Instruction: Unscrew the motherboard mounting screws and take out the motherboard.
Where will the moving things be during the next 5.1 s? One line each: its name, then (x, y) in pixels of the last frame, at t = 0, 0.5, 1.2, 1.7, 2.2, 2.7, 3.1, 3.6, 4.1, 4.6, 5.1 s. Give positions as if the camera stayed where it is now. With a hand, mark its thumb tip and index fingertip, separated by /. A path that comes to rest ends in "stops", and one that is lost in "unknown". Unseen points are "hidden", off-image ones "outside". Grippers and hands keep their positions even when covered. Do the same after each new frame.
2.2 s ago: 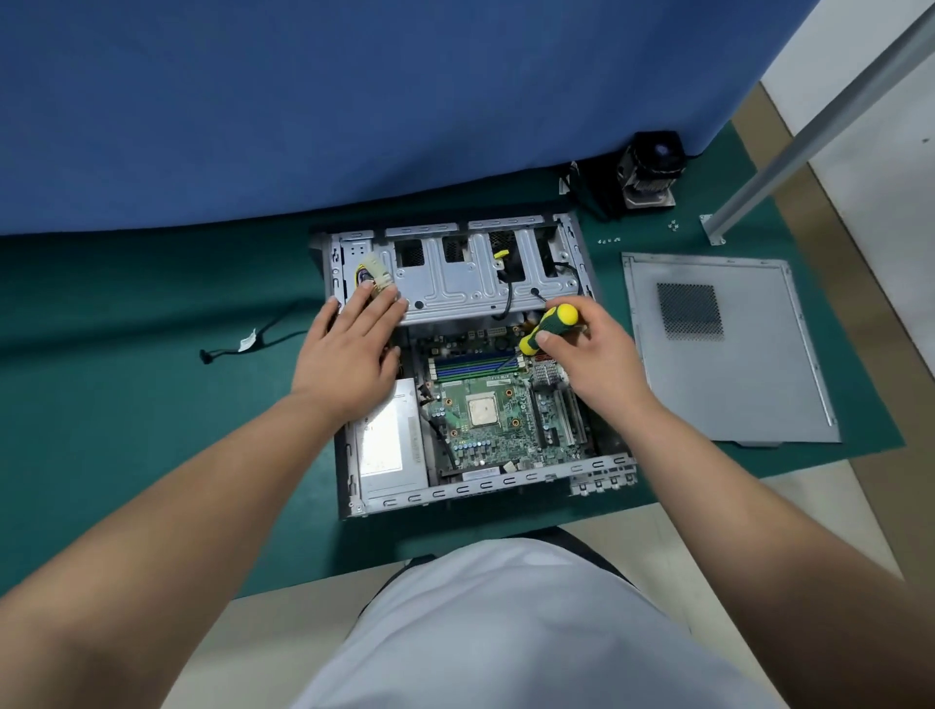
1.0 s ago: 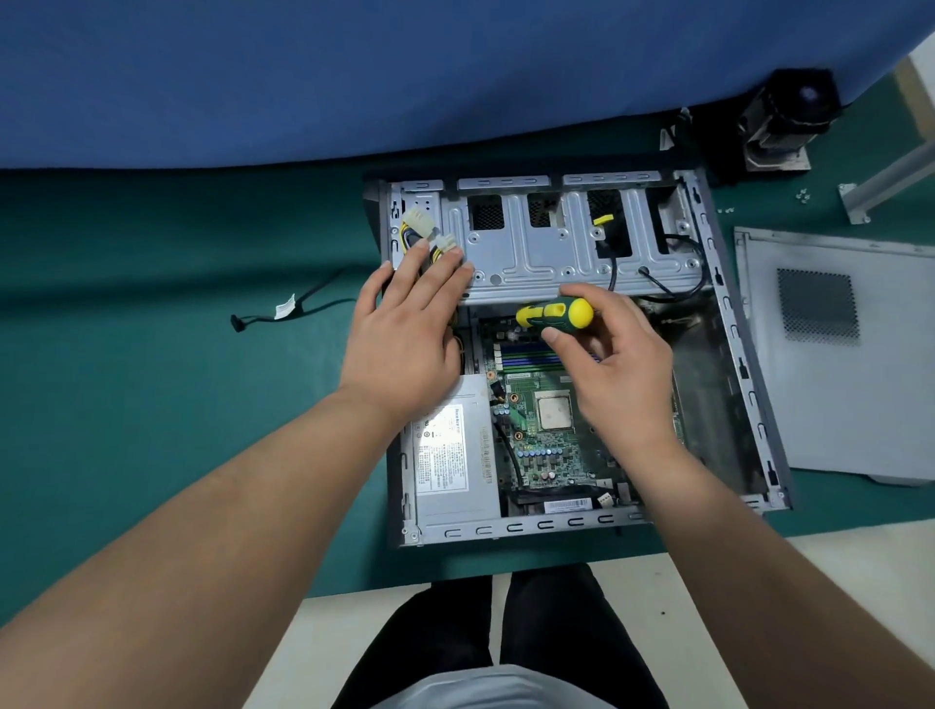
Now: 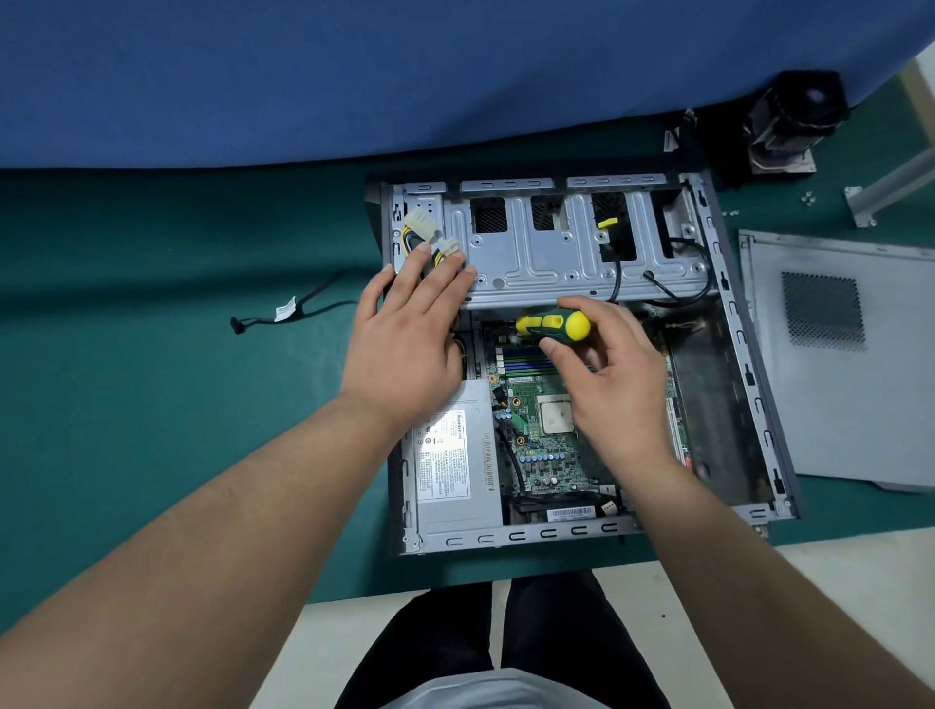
green and yellow screwdriver: (548, 325) (542, 321) (528, 326) (528, 317) (511, 326) (527, 322) (537, 316) (526, 323) stops
right hand: (548, 341)/(559, 303) (545, 339)/(554, 298) (532, 328)/(545, 305) (525, 317)/(552, 291) (522, 311)/(548, 295) (528, 323)/(552, 293) (526, 306)/(564, 282) (523, 327)/(543, 291) (534, 314)/(563, 298) (527, 330)/(548, 293) (535, 311)/(569, 293)

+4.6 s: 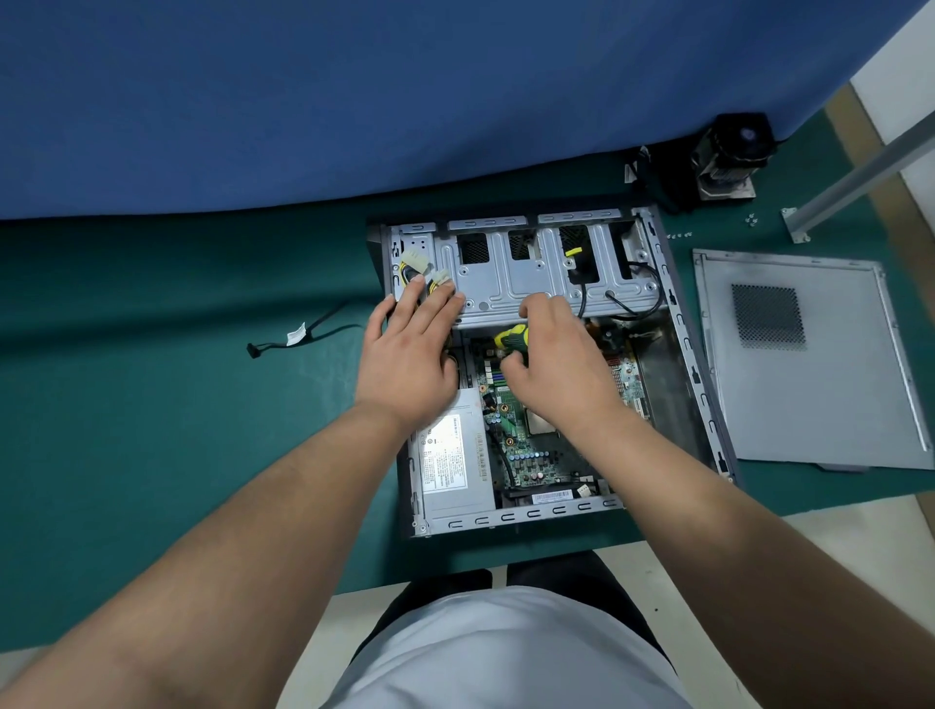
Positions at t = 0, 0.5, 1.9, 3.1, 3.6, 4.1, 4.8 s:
green and yellow screwdriver: (513, 339) (507, 341) (518, 349) (679, 360) (716, 319) (762, 273) (751, 236)
small silver screw: hidden hidden hidden (545, 324) (557, 307) (570, 300) hidden
left hand: (443, 357)/(454, 294) (444, 356)/(453, 293) (444, 355)/(453, 294) (537, 342)/(527, 307) (593, 293)/(596, 294) (622, 285)/(626, 281) (709, 259)/(719, 264)
right hand: (508, 345)/(525, 314) (515, 329)/(542, 312) (535, 367)/(527, 342) (714, 367)/(727, 352) (757, 328)/(758, 311) (776, 249)/(749, 258) (717, 253)/(722, 248)

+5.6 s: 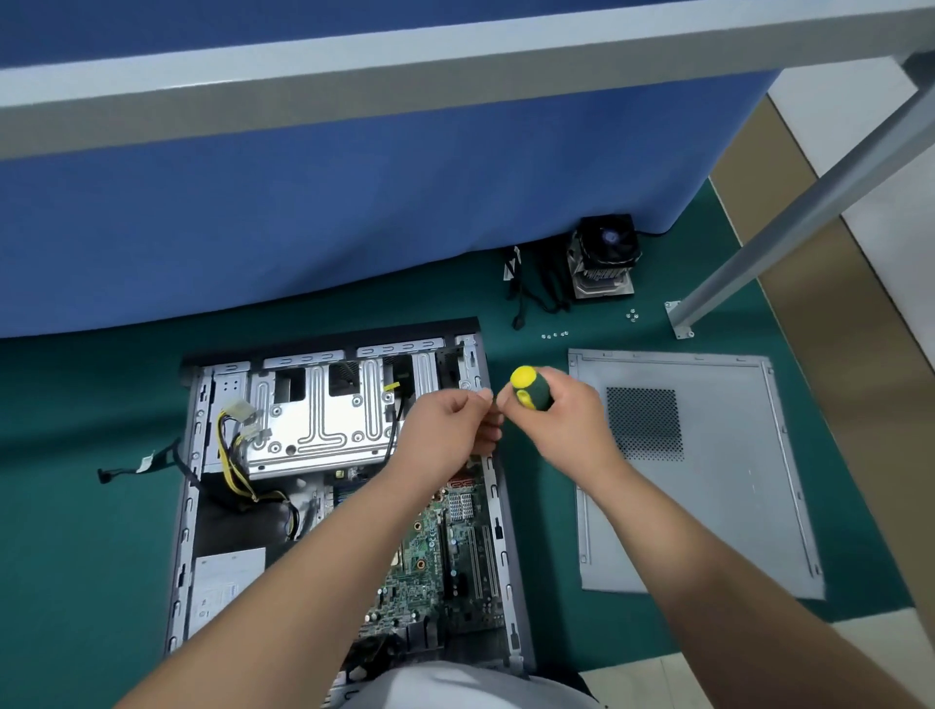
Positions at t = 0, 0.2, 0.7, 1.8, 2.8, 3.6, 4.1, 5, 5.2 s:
green and yellow screwdriver: (529, 389) (583, 349) (585, 313) (587, 413) (532, 472) hidden hidden (544, 505) (544, 505)
green motherboard: (421, 563) (421, 563) (421, 563) (421, 563) (421, 563) (421, 563) (421, 563) (421, 563) (415, 538)
black fan cable: (328, 605) (328, 605) (328, 605) (328, 605) (328, 605) (303, 622) hidden hidden hidden
left hand: (481, 386)/(494, 407) (442, 368)/(442, 349) (426, 377)/(413, 328) (383, 417)/(381, 372) (305, 559)/(303, 554) (286, 654)/(291, 654) (286, 657)/(298, 659) (361, 563)/(364, 560) (363, 567)/(358, 544)
right hand: (509, 389)/(526, 405) (560, 356)/(562, 361) (577, 327)/(579, 330) (553, 421)/(560, 404) (536, 498)/(530, 464) (464, 500)/(500, 437) (463, 499)/(501, 436) (458, 565)/(443, 545) (440, 572)/(444, 570)

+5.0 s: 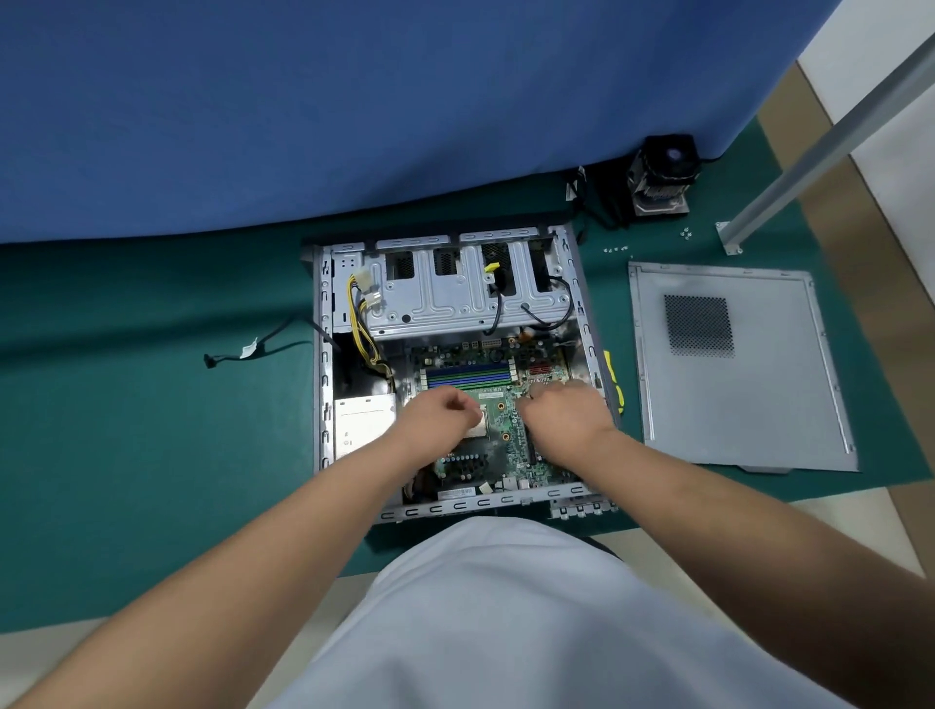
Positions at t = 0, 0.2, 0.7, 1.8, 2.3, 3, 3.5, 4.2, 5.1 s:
green motherboard: (500, 417) (499, 417) (496, 417) (494, 404) (492, 403) (484, 384) (478, 389) (481, 422) (510, 377)
left hand: (477, 410)/(477, 410) (468, 425)/(454, 414) (464, 435)/(458, 431) (470, 411)/(471, 391) (401, 389)/(398, 360) (402, 384)/(397, 377) (391, 375)/(398, 359) (410, 396)/(413, 400) (413, 366)/(411, 327)
right hand: (551, 425)/(533, 413) (531, 436)/(532, 436) (535, 435)/(537, 434) (527, 424)/(522, 421) (510, 476)/(496, 452) (489, 450)/(485, 425) (490, 433)/(485, 410) (495, 454)/(493, 435) (582, 329)/(612, 350)

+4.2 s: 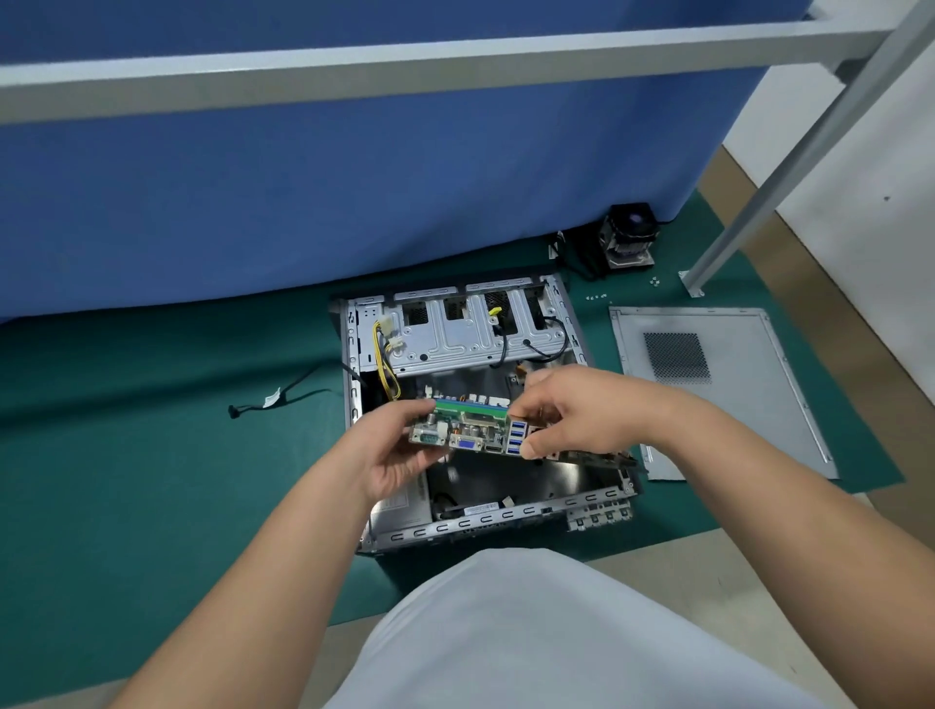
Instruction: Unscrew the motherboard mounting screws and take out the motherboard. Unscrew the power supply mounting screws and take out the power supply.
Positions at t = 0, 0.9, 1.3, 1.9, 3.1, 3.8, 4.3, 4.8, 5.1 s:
green motherboard: (504, 428) (530, 384) (645, 341) (724, 392) (710, 392) (715, 368) stops
open computer case: (476, 408) (476, 408) (476, 408) (476, 408) (476, 408) (476, 408) (451, 410) (462, 388) (446, 383)
left hand: (437, 415)/(438, 421) (452, 373)/(443, 348) (586, 329)/(586, 308) (673, 397)/(656, 393) (650, 421)/(661, 400) (455, 491)/(459, 492) (404, 374)/(438, 327) (399, 354)/(443, 304) (393, 369)/(409, 305)
right hand: (520, 452)/(516, 438) (582, 346)/(607, 365) (670, 371)/(683, 384) (754, 414)/(775, 410) (736, 448)/(705, 393) (543, 391)/(568, 348) (569, 448)/(591, 376) (611, 448)/(598, 380) (609, 374)/(577, 340)

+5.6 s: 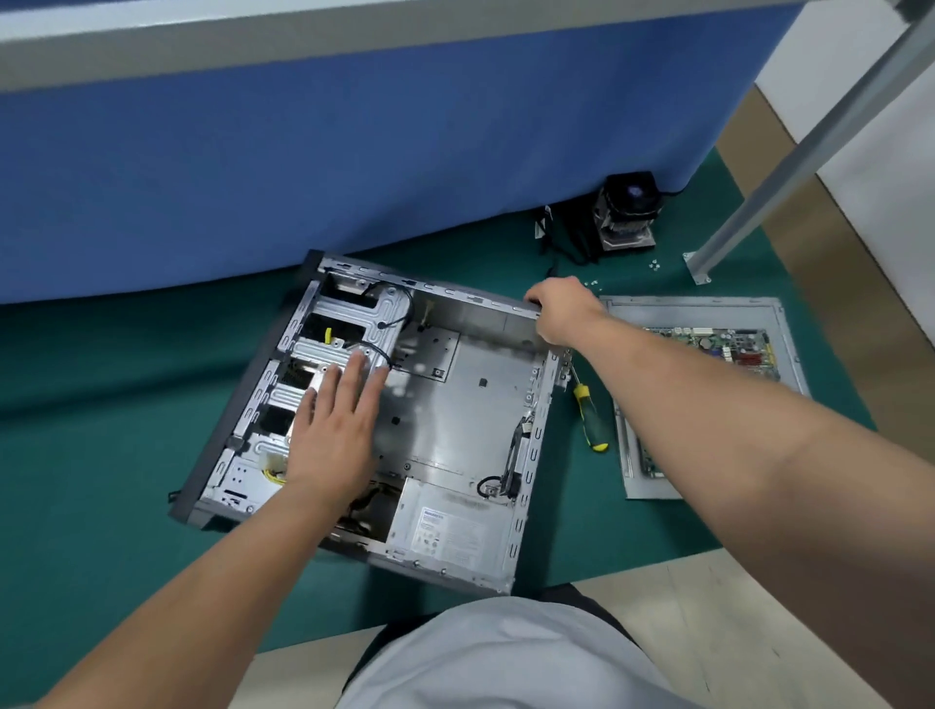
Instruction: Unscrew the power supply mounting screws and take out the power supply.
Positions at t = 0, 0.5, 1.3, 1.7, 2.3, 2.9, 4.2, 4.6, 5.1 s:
green and yellow screwdriver: (586, 402) (586, 402) hidden hidden hidden hidden (585, 388) (594, 367) (648, 389)
black fan cable: (488, 484) (488, 484) (488, 484) (488, 484) (526, 457) (497, 460) stops
left hand: (347, 439)/(374, 360) (392, 446)/(352, 443) (404, 443)/(374, 447) (411, 444)/(382, 450) (544, 462)/(539, 444) (452, 442)/(465, 442) (487, 356)/(495, 357) (498, 389)/(508, 394) (492, 423)/(505, 419)
right hand: (557, 323)/(527, 317) (487, 470)/(507, 479) (510, 413)/(536, 422) (514, 412)/(530, 423) (569, 412)/(558, 401) (562, 436)/(552, 417) (622, 392)/(594, 383) (604, 358)/(639, 341) (654, 379)/(703, 364)

